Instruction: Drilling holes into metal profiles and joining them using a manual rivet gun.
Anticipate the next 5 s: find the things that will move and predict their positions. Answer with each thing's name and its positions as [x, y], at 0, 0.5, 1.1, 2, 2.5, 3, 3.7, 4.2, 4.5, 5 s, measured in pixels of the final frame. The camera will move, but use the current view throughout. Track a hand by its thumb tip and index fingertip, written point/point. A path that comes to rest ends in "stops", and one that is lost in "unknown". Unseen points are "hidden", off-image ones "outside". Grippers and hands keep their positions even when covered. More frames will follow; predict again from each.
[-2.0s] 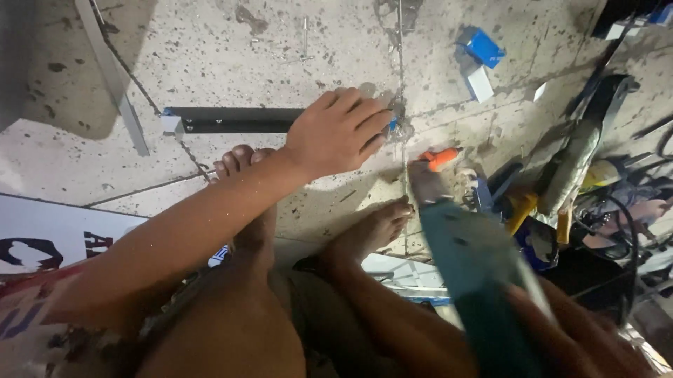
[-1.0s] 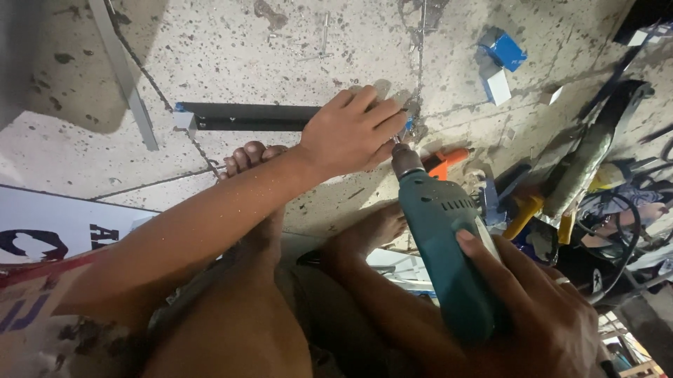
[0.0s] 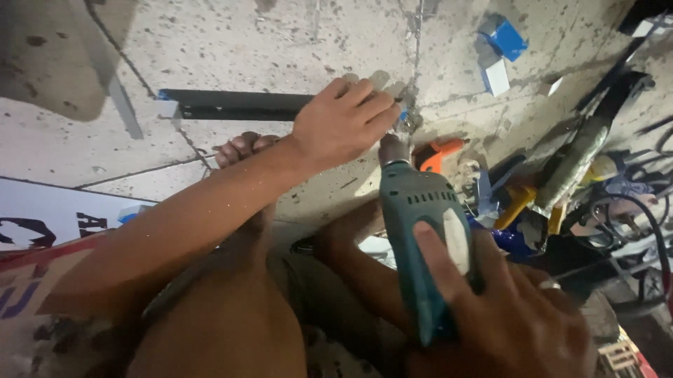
black metal profile with end brackets: [284, 107] [281, 106] [283, 105] [287, 102] [289, 105] [323, 113] stops
teal electric drill: [426, 242] [423, 239] [427, 233] [582, 279] [632, 138] [636, 137] [644, 135] stops
black and silver rivet gun with taped handle: [586, 140] [586, 140] [586, 140] [586, 140] [586, 140] [586, 140] [586, 140] [627, 150] [589, 217] [511, 245]
left hand: [388, 110]/[395, 105] [387, 119]/[399, 105] [391, 116]/[397, 106] [397, 106]/[398, 105] [396, 121]/[404, 99] [408, 155]/[421, 72] [263, 146]/[242, 127] [259, 135]/[232, 115] [270, 144]/[254, 131] [396, 202]/[482, 206]
right hand: [420, 327]/[418, 219] [413, 290]/[412, 215] [408, 293]/[426, 210] [532, 221]/[603, 165] [625, 103]/[635, 123] [600, 159]/[611, 161] [573, 139]/[633, 145] [607, 153]/[620, 160] [585, 212]/[585, 194] [505, 276]/[462, 251]

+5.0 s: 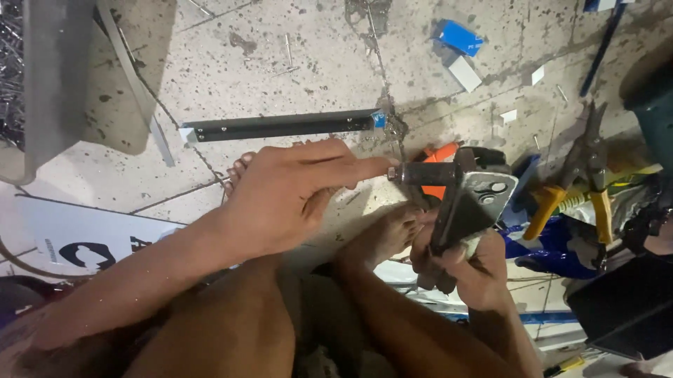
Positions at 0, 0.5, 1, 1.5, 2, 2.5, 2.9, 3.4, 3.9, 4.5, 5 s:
black metal profile with end brackets: [285, 126] [285, 126] [285, 126] [285, 126] [273, 120] [293, 120] [292, 120] [299, 128] [282, 114] [282, 123] [292, 131]
black and silver rivet gun with taped handle: [461, 218] [448, 216] [445, 211] [417, 186] [415, 213] [398, 184] [403, 175] [420, 184] [428, 186] [433, 174] [432, 159]
small silver rivet: [387, 173] [372, 169] [387, 147] [400, 126] [383, 145] [377, 113] hidden hidden hidden hidden hidden
left hand: [322, 176]/[388, 165] [318, 179]/[368, 162] [438, 225]/[456, 180] [424, 193]/[377, 103] [341, 128]/[350, 103] [352, 104]/[347, 99] [350, 108]/[348, 99] [387, 154]/[439, 154] [386, 135]/[407, 145] [406, 152]/[426, 145] [394, 148]/[424, 130]
right hand: [448, 245]/[419, 234] [431, 246]/[403, 225] [377, 229]/[372, 217] [387, 239]/[383, 227] [426, 230]/[435, 189] [413, 205]/[418, 166] [400, 197]/[416, 157] [416, 187]/[429, 165] [448, 269]/[479, 191] [447, 212]/[472, 165] [446, 179]/[468, 162]

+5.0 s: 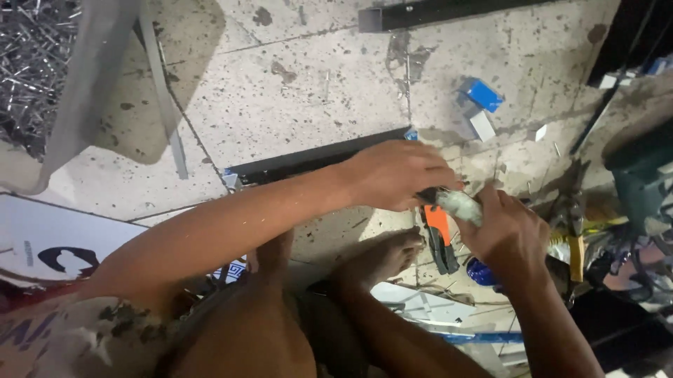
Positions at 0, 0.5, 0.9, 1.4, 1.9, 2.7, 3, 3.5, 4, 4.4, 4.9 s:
black metal profile with end brackets: [321, 158] [319, 153] [320, 153] [322, 155] [320, 155] [317, 151] [314, 157] [314, 154] [320, 155] [327, 191] [322, 196]
black and silver rivet gun with taped handle: [452, 202] [442, 220] [442, 207] [453, 210] [449, 215] [451, 208] [446, 204] [441, 215] [539, 237] [497, 237] [481, 241]
left hand: [421, 189]/[454, 179] [381, 147]/[384, 139] [382, 149]/[390, 135] [437, 203]/[456, 203] [428, 194]/[442, 193] [422, 195]/[441, 185] [383, 157]/[386, 135] [372, 145]/[382, 137] [382, 157]/[393, 135] [397, 179]/[393, 169] [396, 180]/[399, 169]
right hand: [459, 218]/[481, 206] [481, 229]/[501, 223] [445, 225]/[465, 200] [458, 223]/[470, 206] [439, 228]/[464, 185] [447, 230]/[472, 187] [444, 223]/[470, 185] [448, 220]/[468, 207] [499, 264]/[490, 269] [459, 272]/[451, 254] [502, 268]/[504, 233]

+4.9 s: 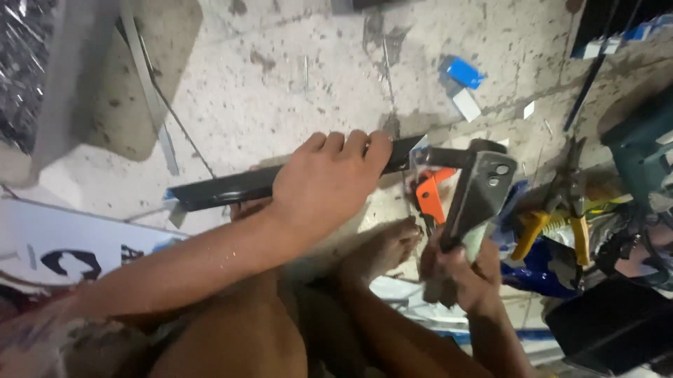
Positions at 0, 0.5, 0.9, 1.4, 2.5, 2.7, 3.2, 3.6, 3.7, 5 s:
black metal profile with end brackets: [299, 175] [293, 173] [292, 174] [308, 151] [285, 145] [281, 146] [282, 149] [282, 148] [281, 149] [277, 148]
teal electric drill: [641, 147] [641, 147] [641, 147] [641, 147] [465, 215] [420, 233] [411, 222] [407, 216] [404, 216] [377, 206]
black and silver rivet gun with taped handle: [471, 218] [548, 199] [552, 124] [499, 134] stops
left hand: [369, 153]/[371, 142] [354, 149]/[363, 141] [350, 147]/[360, 136] [378, 143]/[364, 127] [362, 140]/[371, 116] [369, 152]/[369, 114] [365, 156]/[367, 117] [364, 155]/[366, 116] [364, 154]/[366, 116] [343, 137]/[355, 124]
right hand: [492, 243]/[492, 207] [504, 232]/[517, 199] [517, 152]/[561, 147] [573, 124]/[665, 117] unknown

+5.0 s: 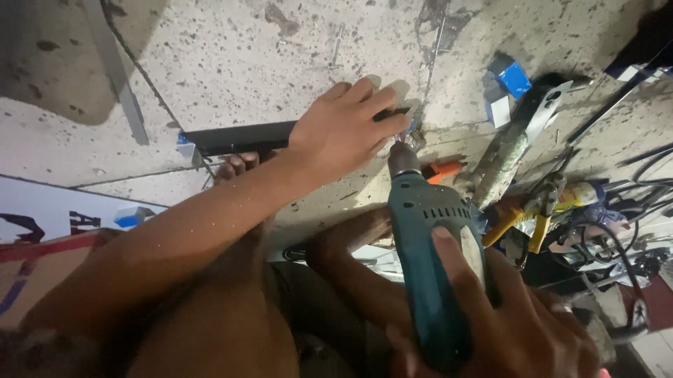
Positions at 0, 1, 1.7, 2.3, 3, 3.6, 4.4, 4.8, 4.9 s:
black metal profile with end brackets: [294, 134] [296, 134] [299, 135] [309, 130] [338, 136] [340, 138] [325, 135] stops
teal electric drill: [436, 260] [437, 256] [441, 250] [645, 249] [621, 130] hidden hidden hidden hidden
orange rivet gun: [439, 173] [439, 173] [439, 173] [439, 173] [439, 173] [444, 193] [441, 194] [533, 235] [537, 237]
left hand: [375, 132]/[396, 125] [377, 121]/[394, 127] [379, 130]/[399, 125] [404, 130]/[412, 121] [405, 135]/[406, 113] [408, 136]/[407, 116] [283, 155]/[258, 141] [270, 154]/[244, 136] [273, 154]/[244, 135]
right hand: [390, 328]/[436, 222] [395, 327]/[443, 217] [402, 335]/[445, 215] [621, 211]/[664, 227] [615, 107]/[614, 122] [423, 201]/[455, 198] [413, 203]/[449, 201] [514, 253]/[505, 234] [520, 254]/[512, 232]

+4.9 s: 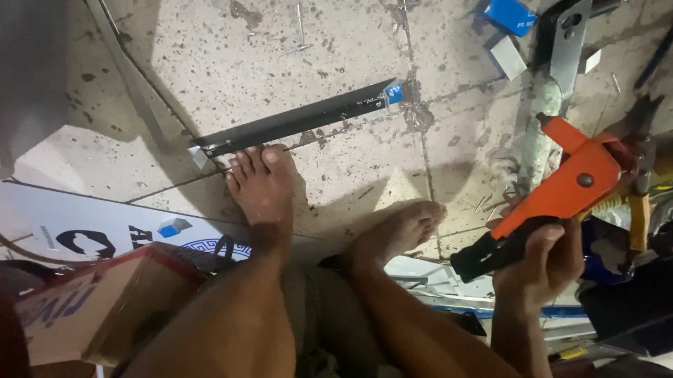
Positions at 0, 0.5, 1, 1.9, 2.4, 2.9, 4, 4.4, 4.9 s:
orange rivet gun: [560, 194] [504, 209] [488, 218] [490, 242] [488, 248] [487, 245] [471, 174] [434, 132] [453, 154]
small silver rivet: hidden hidden [414, 183] [416, 188] [415, 205] [414, 203] [397, 91] [308, 36] [320, 67]
left hand: [267, 155]/[250, 147] [355, 143]/[363, 136] [377, 177]/[416, 170] [374, 179]/[417, 175] [370, 197]/[419, 198] [373, 196]/[413, 198] [485, 200]/[398, 83] [451, 156]/[297, 26] [473, 179]/[319, 39]
right hand: [551, 226]/[541, 203] [491, 232]/[446, 218] [482, 244]/[447, 231] [502, 262]/[508, 289] [501, 272]/[502, 288] [500, 269]/[502, 278] [378, 224]/[380, 200] [389, 221]/[393, 199] [377, 234]/[380, 205]

